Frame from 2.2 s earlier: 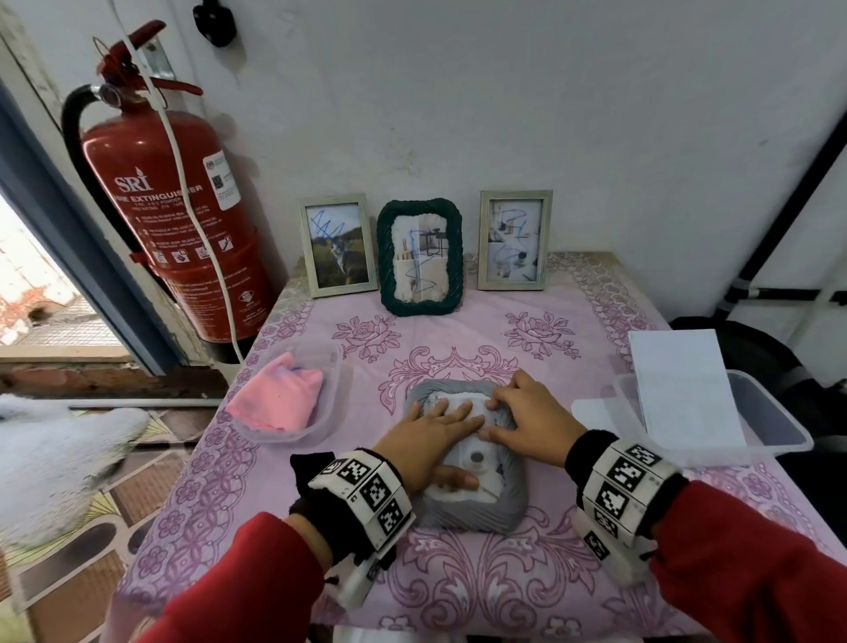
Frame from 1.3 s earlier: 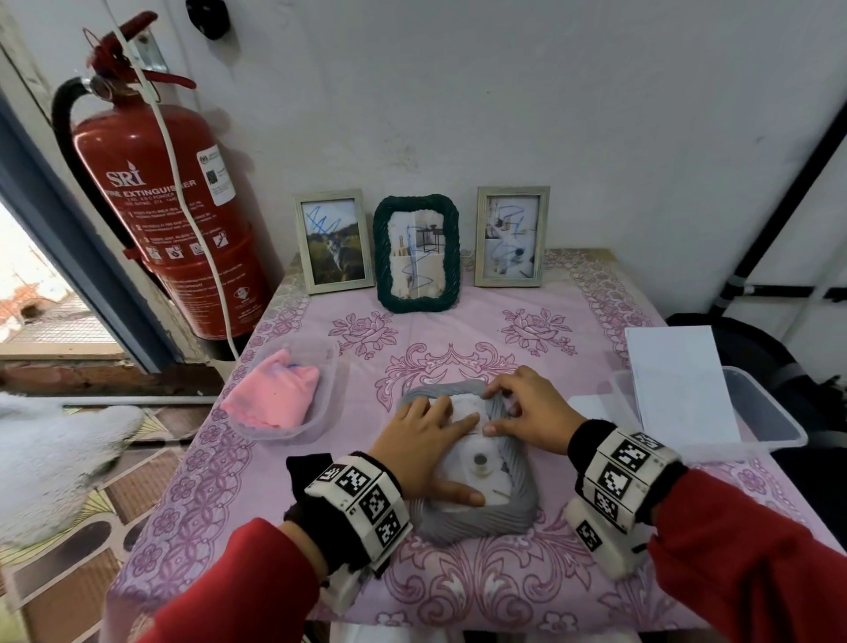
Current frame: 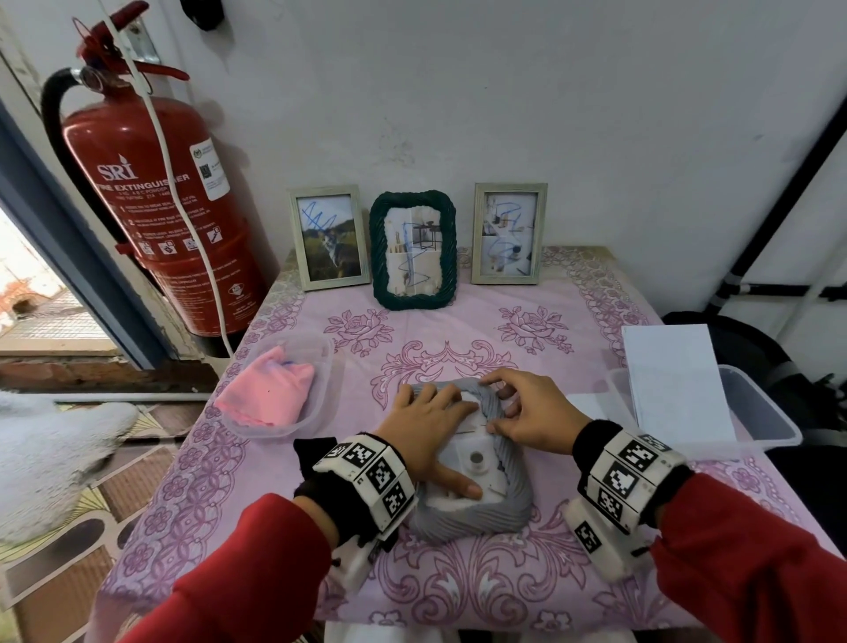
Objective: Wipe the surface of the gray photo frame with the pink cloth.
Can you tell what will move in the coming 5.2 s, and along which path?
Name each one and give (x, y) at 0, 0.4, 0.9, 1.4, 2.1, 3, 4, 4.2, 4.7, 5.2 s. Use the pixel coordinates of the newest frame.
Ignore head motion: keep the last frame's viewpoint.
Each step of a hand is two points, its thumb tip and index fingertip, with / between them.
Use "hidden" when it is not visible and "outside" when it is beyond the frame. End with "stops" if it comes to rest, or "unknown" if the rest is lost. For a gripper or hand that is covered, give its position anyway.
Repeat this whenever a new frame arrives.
gray woven photo frame: (467, 459) (471, 462) (473, 463) (471, 462) (467, 460) (481, 409) (616, 209) (613, 218) (614, 231) (617, 241)
left hand: (477, 493)/(476, 397) (481, 495)/(472, 399) (486, 491)/(471, 393) (481, 484)/(472, 396) (475, 480)/(477, 400) (446, 377)/(430, 357) (568, 215)/(555, 191) (575, 224)/(563, 204) (579, 243)/(574, 218) (579, 257)/(578, 226)
right hand: (488, 427)/(480, 385) (485, 423)/(475, 385) (486, 424)/(479, 386) (486, 425)/(479, 387) (477, 426)/(479, 394) (506, 350)/(520, 351) (629, 178)/(639, 153) (626, 190)/(635, 171) (630, 210)/(640, 193) (635, 219)/(641, 200)

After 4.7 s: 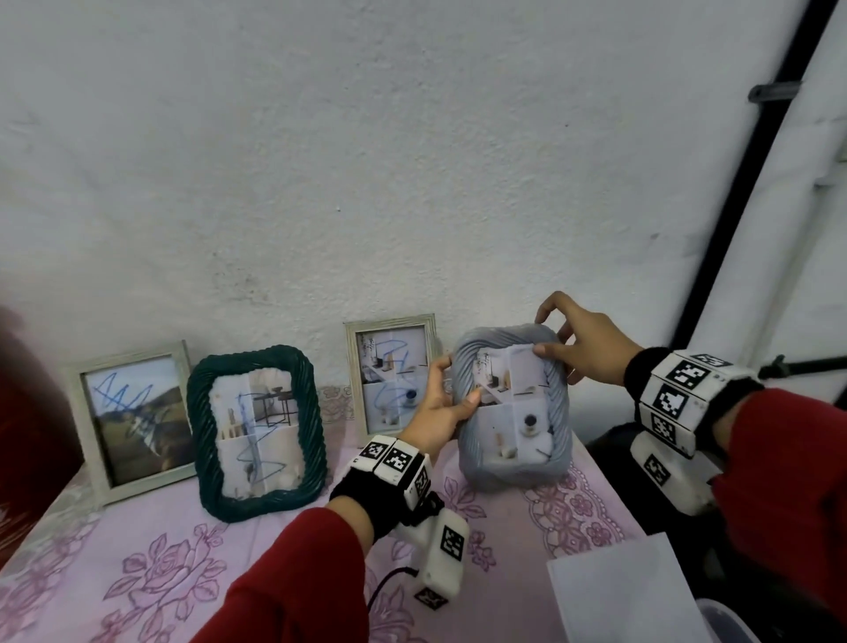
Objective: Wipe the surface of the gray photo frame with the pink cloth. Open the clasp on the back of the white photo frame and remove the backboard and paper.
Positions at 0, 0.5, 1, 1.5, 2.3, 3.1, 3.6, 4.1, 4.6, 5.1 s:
gray woven photo frame: (511, 406) (517, 420) (514, 421) (508, 443) stops
white photo frame: (394, 375) (394, 375) (394, 375) (394, 375) (396, 378) (311, 306) (206, 621) outside outside outside
white paper sheet: (394, 375) (394, 375) (394, 375) (394, 375) (396, 378) (311, 306) (206, 621) outside outside hidden
left hand: (479, 395)/(468, 362) (484, 414)/(474, 374) (476, 396)/(463, 370) (367, 318)/(373, 299) (358, 334)/(350, 320) (213, 237)/(173, 163) (47, 568)/(104, 469) outside outside outside
right hand: (535, 346)/(543, 323) (542, 359)/(545, 334) (541, 365)/(545, 324) (424, 302)/(418, 294) (429, 322)/(407, 311) (365, 169)/(320, 124) (276, 415)/(265, 366) outside outside outside

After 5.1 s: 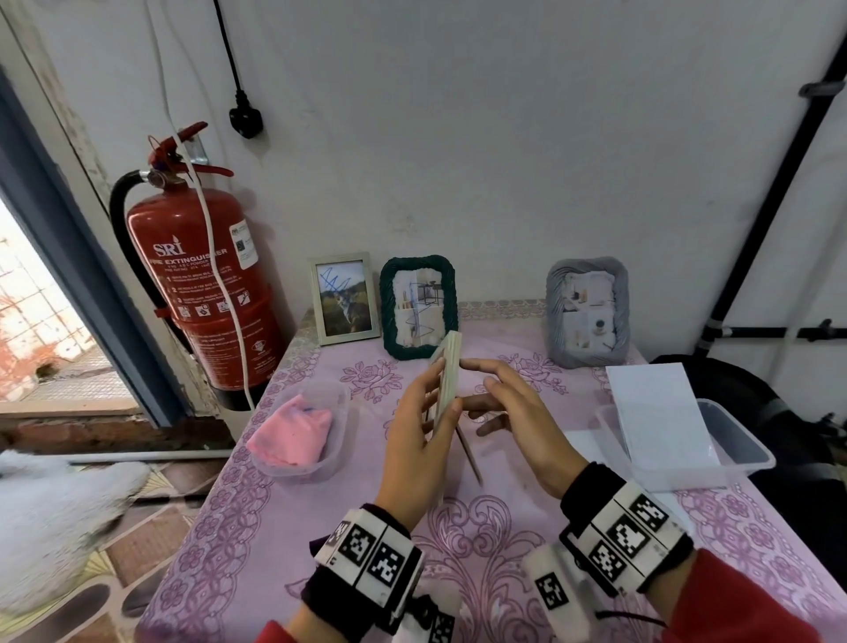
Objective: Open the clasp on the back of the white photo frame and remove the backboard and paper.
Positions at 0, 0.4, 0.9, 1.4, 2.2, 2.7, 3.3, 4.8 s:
white photo frame: (446, 391) (437, 407) (457, 448) (462, 481) stops
brown backboard with stand: hidden (441, 409) (457, 448) (462, 481) stops
left hand: (456, 400)/(445, 359) (402, 387)/(397, 355) (401, 421)/(404, 393) (425, 472)/(412, 439) (427, 471)/(423, 458) (423, 482)/(427, 450) (422, 483)/(427, 454) (455, 556)/(468, 524)
right hand: (486, 378)/(457, 365) (467, 396)/(483, 357) (469, 434)/(496, 384) (486, 471)/(478, 447) (485, 468)/(491, 442) (485, 470)/(491, 441) (496, 483)/(487, 441) (448, 430)/(462, 418)

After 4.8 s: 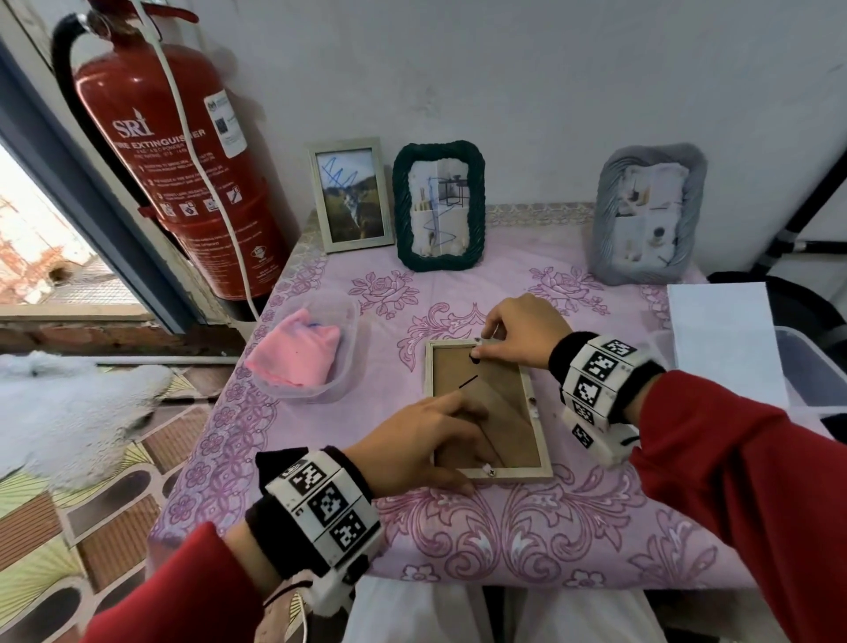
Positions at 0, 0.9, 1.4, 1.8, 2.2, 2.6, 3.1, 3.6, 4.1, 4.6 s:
brown backboard with stand: (484, 407) (484, 407) (483, 406) (482, 408) (484, 409) (481, 409) (480, 405) (471, 395) (401, 390) (380, 407)
left hand: (476, 489)/(491, 456) (473, 488)/(472, 468) (472, 486)/(473, 467) (473, 487)/(480, 462) (427, 393)/(436, 362) (454, 414)/(443, 376) (452, 392)/(436, 363) (439, 388)/(431, 352) (370, 389)/(361, 357) (347, 403)/(345, 373)
right hand: (471, 353)/(486, 340) (485, 350)/(483, 340) (484, 349)/(484, 340) (488, 347)/(483, 341) (492, 366)/(489, 344) (466, 420)/(484, 379) (466, 410)/(475, 367) (512, 366)/(501, 348) (517, 416)/(523, 363) (531, 412)/(531, 364)

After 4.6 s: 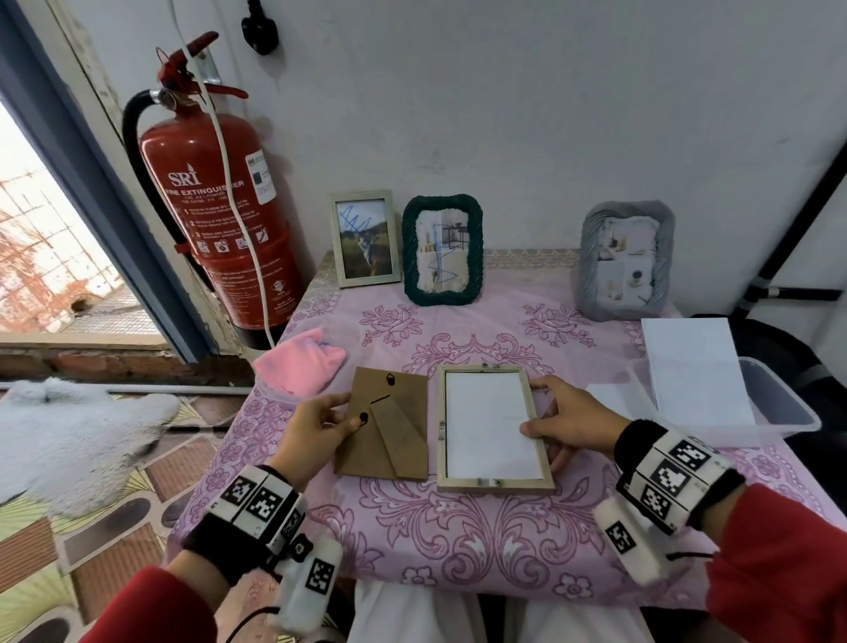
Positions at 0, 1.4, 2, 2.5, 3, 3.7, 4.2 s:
white paper sheet: (490, 424) (490, 424) (492, 424) (491, 424) (491, 417) (495, 386) (574, 398)
left hand: (356, 418)/(355, 391) (465, 471)/(466, 374) (469, 470)/(468, 376) (473, 473)/(478, 390) (467, 423)/(456, 349) (459, 376)/(458, 344) (533, 388)/(522, 359)
right hand: (523, 430)/(523, 387) (522, 425)/(520, 384) (516, 425)/(518, 384) (514, 424)/(520, 381) (515, 428)/(524, 399) (528, 407)/(539, 384) (644, 414)/(647, 381)

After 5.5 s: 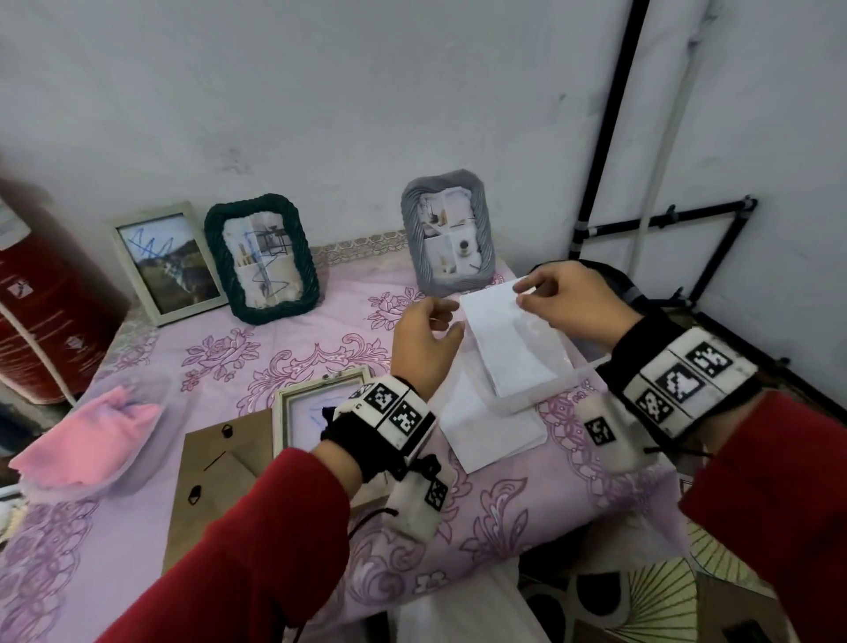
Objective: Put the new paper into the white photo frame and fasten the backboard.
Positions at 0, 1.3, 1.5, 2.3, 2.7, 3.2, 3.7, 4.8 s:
white photo frame: (331, 427) (331, 427) (331, 427) (331, 427) (331, 427) (331, 427) (331, 427) (322, 448)
glossy white paper sheet: (513, 337) (522, 304) (507, 285) (363, 342) (320, 400) (329, 429) (335, 439) (335, 442)
left hand: (457, 325)/(452, 309) (484, 299)/(478, 295) (466, 282)/(463, 269) (323, 323)/(300, 272) (285, 382)/(268, 334) (295, 436)/(280, 367) (306, 461)/(284, 382) (220, 483)/(192, 444)
right hand: (517, 299)/(513, 293) (551, 253)/(550, 247) (537, 227)/(539, 216) (382, 303)/(391, 282) (345, 372)/(323, 320) (353, 411)/(327, 351) (352, 437)/(337, 359) (371, 445)/(350, 377)

